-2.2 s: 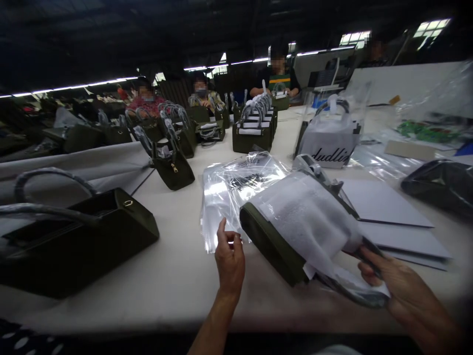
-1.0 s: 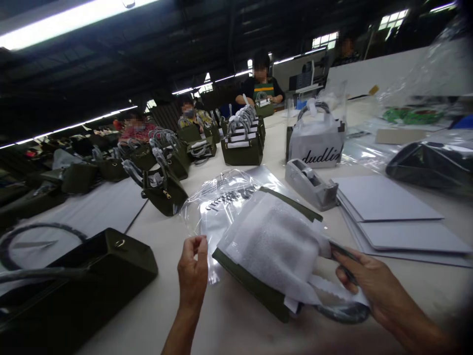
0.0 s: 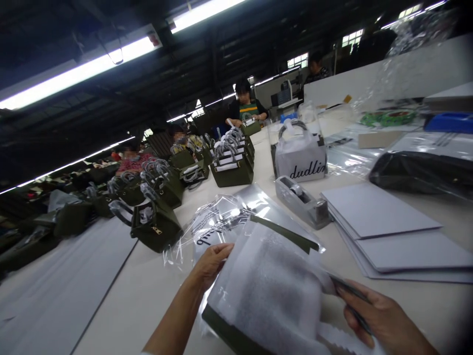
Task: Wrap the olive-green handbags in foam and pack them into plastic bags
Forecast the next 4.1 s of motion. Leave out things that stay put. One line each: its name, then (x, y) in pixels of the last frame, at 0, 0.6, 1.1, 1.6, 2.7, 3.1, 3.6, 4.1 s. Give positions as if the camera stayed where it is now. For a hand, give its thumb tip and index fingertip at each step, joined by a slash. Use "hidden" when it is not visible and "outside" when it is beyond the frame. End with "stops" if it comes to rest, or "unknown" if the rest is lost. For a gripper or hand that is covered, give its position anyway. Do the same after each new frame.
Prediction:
foam-wrapped olive-green handbag: (265, 294) (271, 291) (276, 293) (282, 295) (278, 261) (281, 268) (283, 259) (267, 285)
clear plastic bag: (211, 235) (215, 233) (227, 241) (223, 236) (239, 210) (238, 210) (246, 228) (212, 274)
left hand: (237, 247)/(237, 256) (234, 250)/(238, 247) (244, 258)/(247, 261) (233, 245)/(233, 242) (185, 272)/(188, 263) (202, 289)/(203, 281) (251, 332)/(254, 329) (238, 236)/(233, 208)
right hand: (334, 286)/(327, 285) (345, 293)/(338, 297) unknown

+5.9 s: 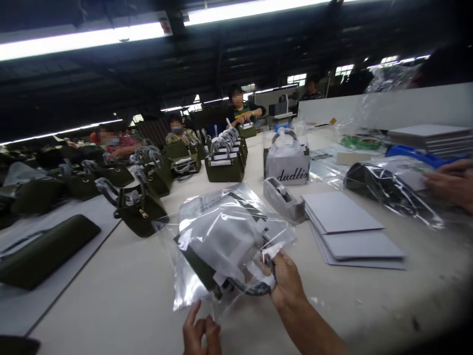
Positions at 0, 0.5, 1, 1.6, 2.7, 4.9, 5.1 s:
foam-wrapped olive-green handbag: (222, 245) (208, 239) stops
clear plastic bag: (220, 248) (200, 247) stops
stack of white cardboard sheets: (347, 227) (347, 227) (340, 221) (344, 224) (350, 224) (391, 284) (392, 284)
right hand: (263, 244)/(265, 247) (318, 231)/(318, 225) (321, 224)/(326, 213) (309, 191)/(314, 193) (418, 215)/(383, 208) unknown

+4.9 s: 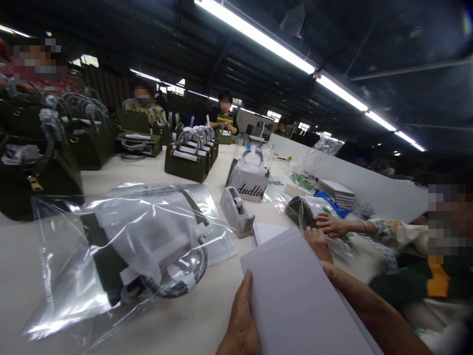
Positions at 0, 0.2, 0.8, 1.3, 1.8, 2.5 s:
stack of white cardboard sheets: (303, 304) (305, 305) (310, 287) (311, 287) (297, 288) (276, 259)
white cardboard sheet: (302, 301) (303, 301) (310, 285) (311, 285) (297, 287) (276, 259)
left hand: (249, 272)/(267, 275) (243, 274)/(262, 268) (256, 278)/(258, 285) (260, 279)/(261, 290) (258, 287)/(259, 294) (256, 256)/(258, 264)

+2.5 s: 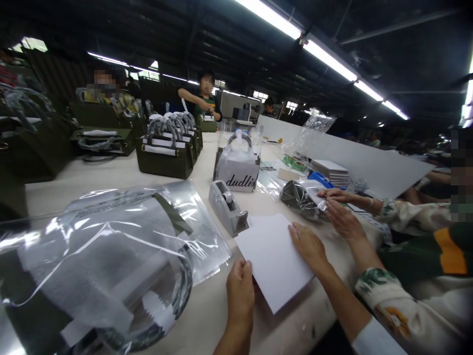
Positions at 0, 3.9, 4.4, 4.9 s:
foam-wrapped olive-green handbag: (96, 271) (109, 260) (100, 263) (115, 254)
clear plastic bag: (92, 276) (85, 261) (74, 266) (88, 268)
stack of white cardboard sheets: (275, 259) (296, 262) stops
white cardboard sheet: (275, 257) (108, 240) (99, 246) (111, 237)
white cardboard sheet with brown back: hidden (279, 248) (287, 259) (296, 274)
left hand: (251, 261)/(255, 269) (117, 328)/(120, 289) unknown
right hand: (292, 228)/(292, 226) (284, 299)/(268, 250) unknown

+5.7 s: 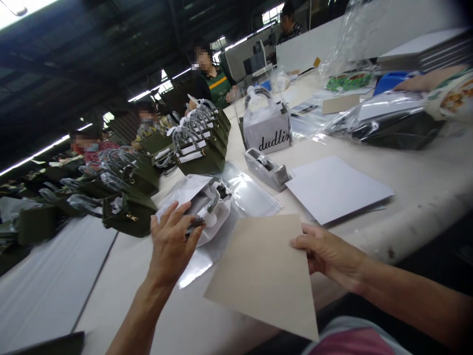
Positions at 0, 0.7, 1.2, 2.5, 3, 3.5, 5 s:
foam-wrapped olive-green handbag: (194, 212) (196, 212) (196, 210) (191, 213) (197, 221) (208, 223) (247, 259)
clear plastic bag: (194, 225) (193, 222) (194, 220) (191, 222) (192, 225) (201, 228) (246, 244)
white cardboard sheet: (183, 197) (186, 198) (188, 197) (182, 199) (190, 208) (202, 209) hidden
white cardboard sheet with brown back: (266, 271) (251, 262) (249, 254) (217, 236) hidden hidden hidden
left hand: (201, 225)/(198, 224) (207, 231)/(206, 229) (211, 232)/(208, 229) (206, 224)/(204, 223) (210, 245)/(209, 235) (206, 223)/(211, 214) (145, 191)/(159, 193)
right hand: (290, 244)/(281, 231) (277, 245)/(275, 234) (268, 239)/(269, 233) (222, 215)/(224, 216) (243, 233)/(242, 240) (246, 229)/(242, 237) unknown

